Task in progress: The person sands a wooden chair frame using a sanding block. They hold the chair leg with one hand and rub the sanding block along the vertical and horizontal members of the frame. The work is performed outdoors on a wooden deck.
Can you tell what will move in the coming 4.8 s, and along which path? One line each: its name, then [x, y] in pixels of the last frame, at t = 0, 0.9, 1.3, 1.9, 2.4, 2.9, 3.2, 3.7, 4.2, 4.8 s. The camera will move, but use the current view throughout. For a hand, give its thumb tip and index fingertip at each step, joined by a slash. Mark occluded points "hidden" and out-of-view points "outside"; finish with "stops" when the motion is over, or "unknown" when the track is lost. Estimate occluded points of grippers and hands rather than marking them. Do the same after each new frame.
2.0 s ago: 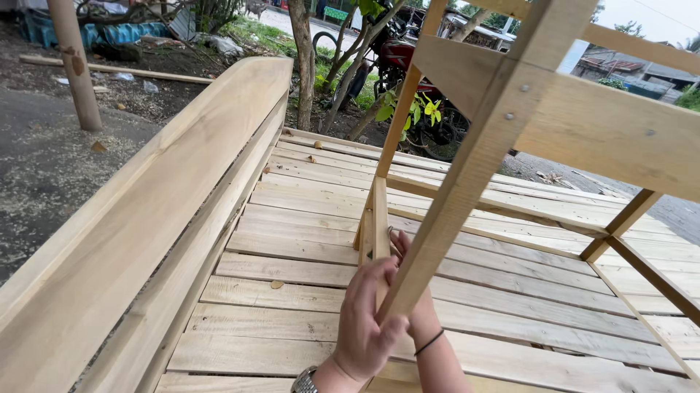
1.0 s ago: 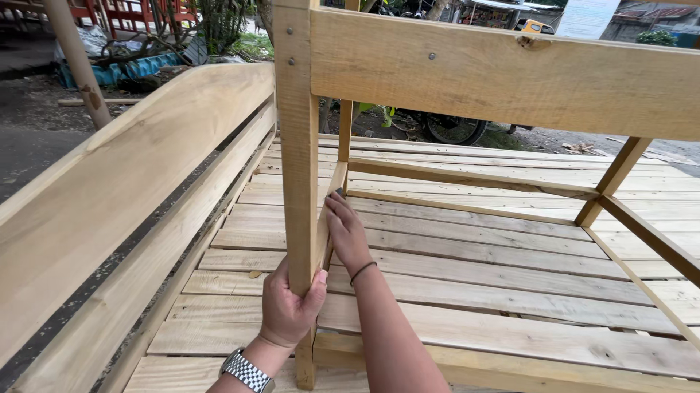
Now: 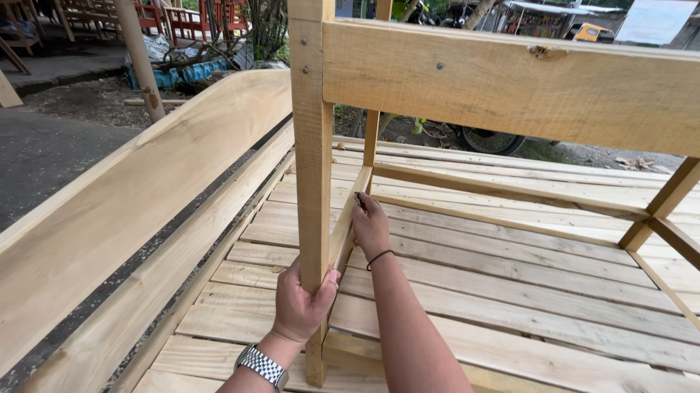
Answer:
dark folded sandpaper: [359, 200] [356, 220] [364, 211] [365, 192] [365, 204] [345, 217] [347, 212] [358, 201] [359, 206] [352, 255]
right hand: [355, 211]/[358, 200] [359, 222]/[358, 208] [364, 207]/[364, 206] [366, 201]/[365, 200] [367, 205]/[366, 204] [363, 204]/[363, 213] [368, 210]/[366, 212] [359, 205]/[356, 203] [363, 238]/[336, 211] [344, 274]/[326, 254]

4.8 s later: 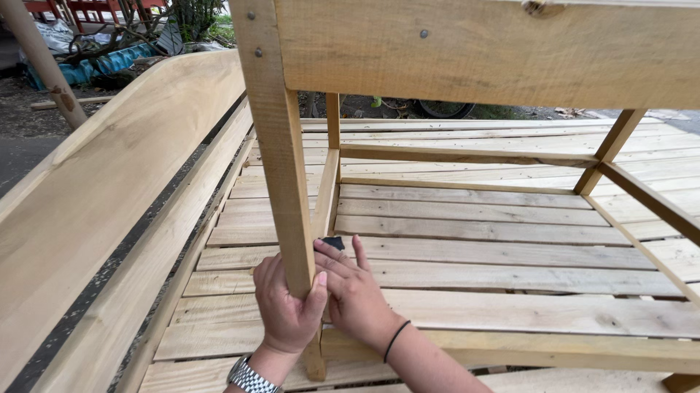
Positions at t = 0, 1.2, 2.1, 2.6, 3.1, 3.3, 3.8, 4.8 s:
dark folded sandpaper: [332, 245] [320, 262] [317, 250] [325, 252] [398, 230] [405, 225] [403, 218] [372, 242]
left hand: [323, 275]/[312, 263] [302, 279]/[307, 236] [323, 281]/[318, 264] [322, 280]/[316, 252] [328, 283]/[323, 254] [329, 290]/[327, 257] stops
right hand: [327, 265]/[305, 248] [327, 305]/[322, 247] [318, 290]/[310, 247] [318, 276]/[325, 248] [379, 247]/[384, 231] [368, 241]/[391, 217] [363, 229]/[385, 210] [340, 263]/[363, 232]

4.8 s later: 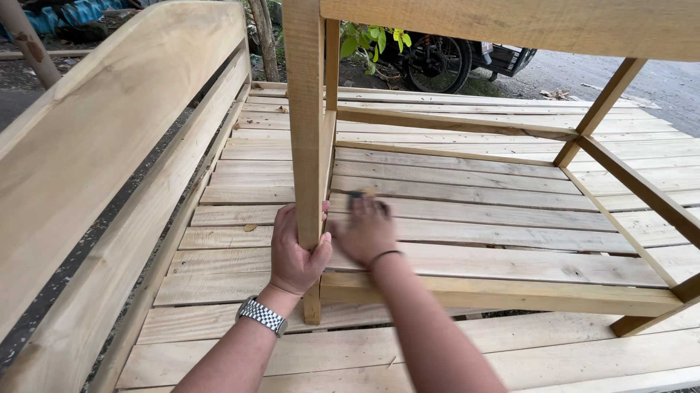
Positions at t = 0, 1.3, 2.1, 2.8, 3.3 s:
dark folded sandpaper: [366, 202] [418, 238] [342, 248] [472, 215] [421, 207]
right hand: [335, 220]/[357, 193] [397, 257]/[402, 234] [346, 263]/[344, 241] [469, 216]/[480, 203] [411, 218]/[416, 197]

